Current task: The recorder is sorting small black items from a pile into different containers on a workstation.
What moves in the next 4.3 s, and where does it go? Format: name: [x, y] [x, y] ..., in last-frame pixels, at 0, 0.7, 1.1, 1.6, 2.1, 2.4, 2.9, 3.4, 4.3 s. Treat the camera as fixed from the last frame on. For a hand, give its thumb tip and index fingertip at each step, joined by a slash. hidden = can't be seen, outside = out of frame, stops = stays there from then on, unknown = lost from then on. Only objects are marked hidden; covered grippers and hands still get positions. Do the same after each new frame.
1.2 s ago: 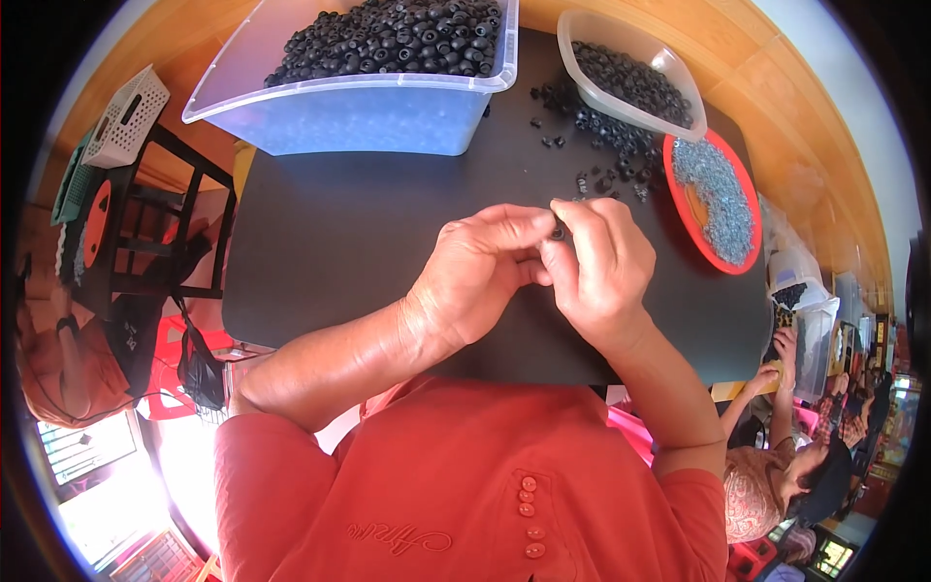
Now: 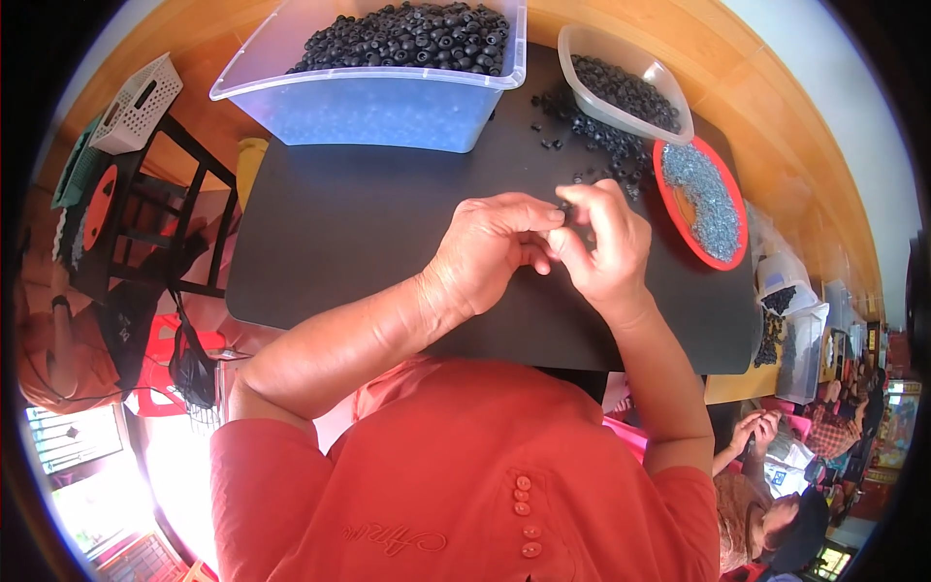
round black plastic bead: [566, 212] [574, 218] [582, 221] [585, 228] [584, 213] outside hidden hidden hidden
round black plastic bead: hidden hidden hidden hidden hidden hidden hidden [596, 186] [586, 237]
left hand: [551, 209]/[560, 223] [547, 197]/[556, 221] [552, 200]/[565, 224] [550, 205]/[564, 228] [553, 205]/[564, 231] [588, 276]/[585, 297] [540, 218]/[532, 228] [536, 204]/[543, 208] [578, 223]/[580, 243]
right hand: [558, 223]/[570, 197] [552, 224]/[580, 204] [557, 227]/[587, 213] [562, 232]/[595, 219] [567, 212]/[590, 198] outside [618, 176]/[617, 168] [597, 199]/[592, 176] [588, 252]/[599, 224]

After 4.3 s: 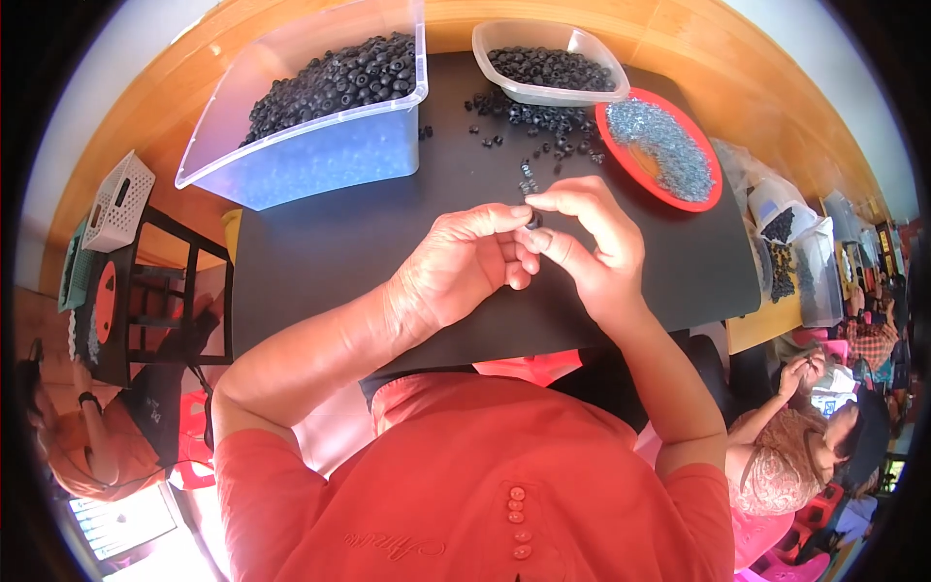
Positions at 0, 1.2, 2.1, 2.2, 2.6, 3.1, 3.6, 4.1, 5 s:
round black plastic bead: [532, 220] [526, 253] [534, 269] [532, 269] [530, 270] [528, 271] [531, 269] [532, 270] [521, 231]
left hand: [519, 209]/[529, 227] [519, 248]/[530, 245] [535, 266]/[538, 265] [532, 268]/[536, 264] [529, 269]/[534, 266] [527, 268]/[531, 267] [531, 269]/[535, 265] [530, 271]/[535, 266] [507, 225]/[529, 228]
right hand: [540, 234]/[542, 204] [610, 170]/[602, 160] [605, 191]/[599, 177] [637, 171]/[634, 157] [667, 173]/[662, 162] [661, 172]/[656, 164] [646, 170]/[639, 166] [641, 163]/[636, 159] [568, 196]/[558, 189]

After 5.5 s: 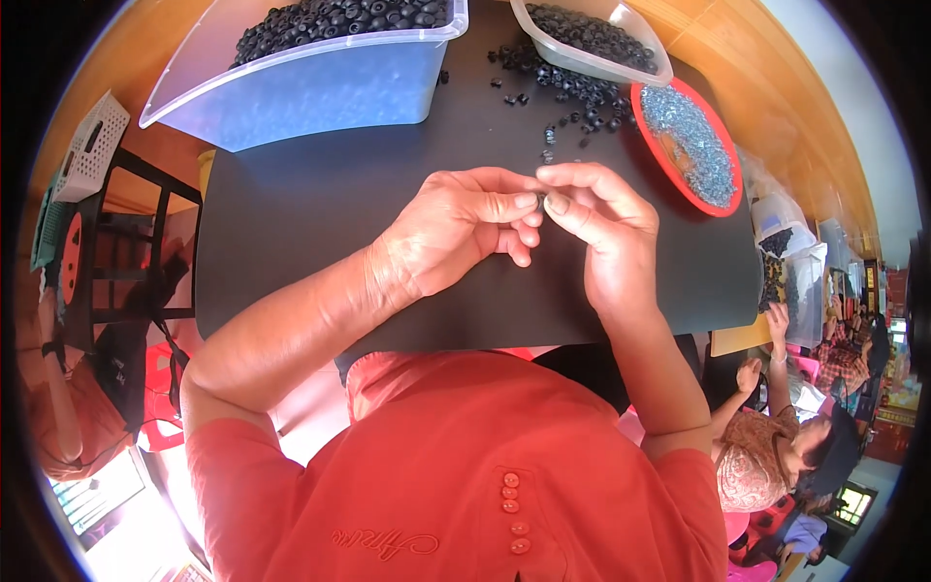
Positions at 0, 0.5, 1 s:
round black plastic bead: [540, 201] [563, 274] [558, 253]
left hand: [528, 192]/[541, 199] [561, 269]/[565, 269] [556, 249]/[560, 248]
right hand: [557, 198]/[546, 184] [614, 168]/[613, 157] [555, 181]/[551, 167]

